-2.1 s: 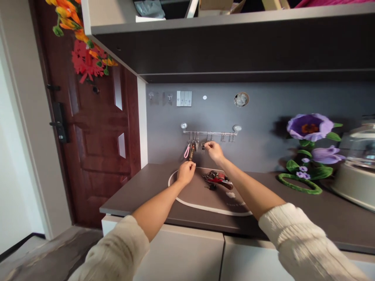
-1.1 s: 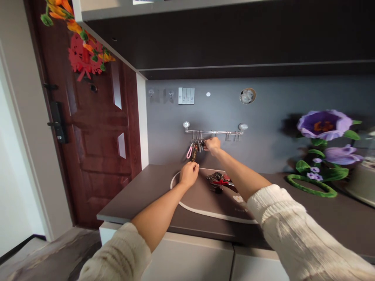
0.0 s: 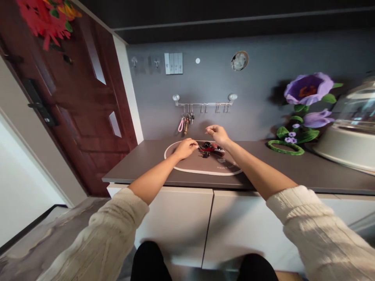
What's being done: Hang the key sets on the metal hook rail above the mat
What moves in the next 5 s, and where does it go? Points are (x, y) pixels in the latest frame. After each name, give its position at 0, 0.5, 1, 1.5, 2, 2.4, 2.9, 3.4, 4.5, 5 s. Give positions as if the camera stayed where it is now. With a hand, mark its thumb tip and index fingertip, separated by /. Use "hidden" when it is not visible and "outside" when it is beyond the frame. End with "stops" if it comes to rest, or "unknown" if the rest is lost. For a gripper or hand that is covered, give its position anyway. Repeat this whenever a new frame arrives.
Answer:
small key set with black fob: hidden hidden hidden (203, 148) (201, 147) (204, 143) (206, 124) (204, 115) (202, 118) (202, 118)
left hand: (197, 146)/(198, 147) (207, 152)/(205, 153) (205, 151)/(206, 154) (202, 143)/(203, 144) (201, 141)/(201, 142) (199, 139)/(200, 140) (194, 138)/(195, 142) (194, 139)/(195, 143) stops
right hand: (207, 129)/(206, 129) (214, 145)/(210, 146) (215, 146)/(210, 146) (209, 148)/(205, 146) (204, 143)/(203, 144) (207, 139)/(207, 141) (208, 119)/(208, 122) (206, 111)/(203, 113) (208, 115)/(206, 117) (212, 123)/(210, 123)

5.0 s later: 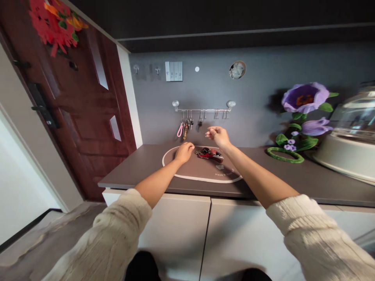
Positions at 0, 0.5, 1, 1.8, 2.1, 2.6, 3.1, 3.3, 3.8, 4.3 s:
small silver key set: hidden hidden (199, 154) (200, 150) (201, 150) (203, 148) (209, 128) (209, 124) (206, 124) (206, 126)
left hand: (193, 147)/(195, 149) (193, 152)/(197, 151) (193, 151)/(195, 153) (198, 142)/(198, 143) (201, 142)/(200, 143) (202, 141)/(201, 142) (199, 144)/(200, 147) stops
right hand: (210, 129)/(208, 129) (208, 146)/(205, 144) (207, 149)/(203, 147) (202, 147)/(201, 146) (203, 144)/(203, 146) (206, 141)/(206, 144) (213, 122)/(213, 123) (213, 118)/(211, 119) (209, 118)/(207, 119) (208, 120)/(206, 122)

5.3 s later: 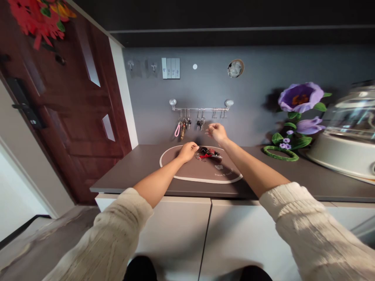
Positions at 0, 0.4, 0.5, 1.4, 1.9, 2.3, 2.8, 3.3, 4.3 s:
key set with red strap: (204, 156) (204, 156) (204, 156) (205, 153) (203, 151) (203, 150) (203, 148) (210, 138) (214, 122)
left hand: (198, 147)/(198, 149) (200, 150)/(200, 151) (201, 152)/(202, 152) (202, 152)/(203, 154) (203, 145)/(203, 146) (203, 142)/(203, 142) (202, 139)/(202, 140) (202, 142)/(201, 144) (201, 146)/(202, 150)
right hand: (210, 127)/(209, 127) (211, 139)/(209, 139) (211, 142)/(209, 142) (209, 149)/(206, 148) (205, 148)/(203, 148) (203, 147)/(203, 148) (204, 143)/(203, 147) (209, 132)/(209, 136) (214, 117)/(213, 118)

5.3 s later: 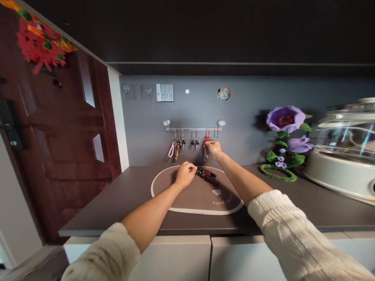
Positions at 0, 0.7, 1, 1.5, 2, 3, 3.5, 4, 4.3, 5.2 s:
key set with brown leather fob: (208, 176) (208, 176) (208, 176) (208, 176) (204, 177) (200, 173) (204, 174) (212, 167) (218, 159) (212, 149)
left hand: (195, 167)/(196, 171) (195, 171)/(196, 172) (195, 170)/(197, 170) (196, 171)/(199, 172) (194, 168)/(196, 171) (197, 161)/(198, 161) (201, 161)/(201, 161) (200, 162)/(200, 164) (200, 164)/(200, 167) (199, 164)/(199, 168)
right hand: (206, 143)/(204, 144) (209, 153)/(207, 150) (209, 162)/(207, 159) (210, 170)/(207, 165) (210, 170)/(207, 166) (204, 164)/(202, 163) (205, 163)/(205, 164) (214, 152)/(214, 155) (219, 142)/(219, 146) (213, 136)/(213, 137)

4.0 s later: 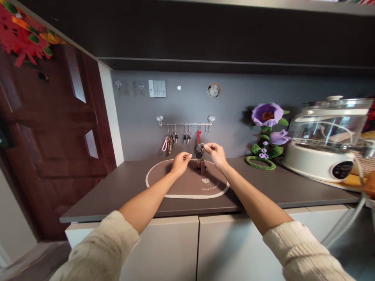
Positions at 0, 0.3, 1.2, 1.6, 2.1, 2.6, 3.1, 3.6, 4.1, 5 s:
key set with brown leather fob: (201, 157) (206, 150) (203, 142) (202, 143) (202, 144) stops
left hand: (191, 155)/(191, 156) (192, 156)/(192, 159) (191, 156)/(191, 160) (190, 156)/(191, 159) (191, 156)/(191, 160) (192, 160)/(193, 162) (200, 168)/(201, 167) (205, 171)/(205, 170) (202, 165)/(202, 167) (199, 156)/(199, 158)
right hand: (204, 145)/(204, 148) (208, 136)/(209, 140) (204, 130)/(204, 132) (204, 132)/(204, 134) (204, 133)/(203, 136) (206, 139)/(205, 141) (209, 158)/(208, 160) (212, 163)/(210, 164) (211, 163)/(210, 164) (204, 159)/(205, 159)

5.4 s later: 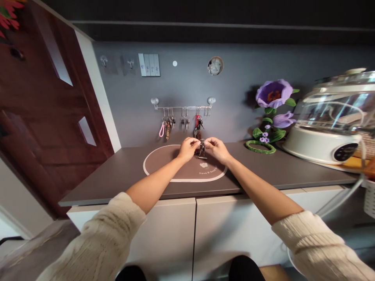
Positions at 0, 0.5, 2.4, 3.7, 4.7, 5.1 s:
silver and black key bunch: (202, 148) (209, 133) (206, 124) stops
small key with red tag: (202, 158) (202, 158) (202, 158) (197, 154) (199, 153) (204, 148)
left hand: (199, 142)/(200, 143) (194, 143)/(195, 146) (193, 144)/(194, 146) (195, 152)/(194, 153) (199, 146)/(198, 147) (197, 146)/(198, 147)
right hand: (204, 142)/(205, 144) (210, 128)/(212, 131) (210, 124)/(209, 124) (203, 152)/(203, 152) (201, 147)/(201, 148) (206, 141)/(207, 143)

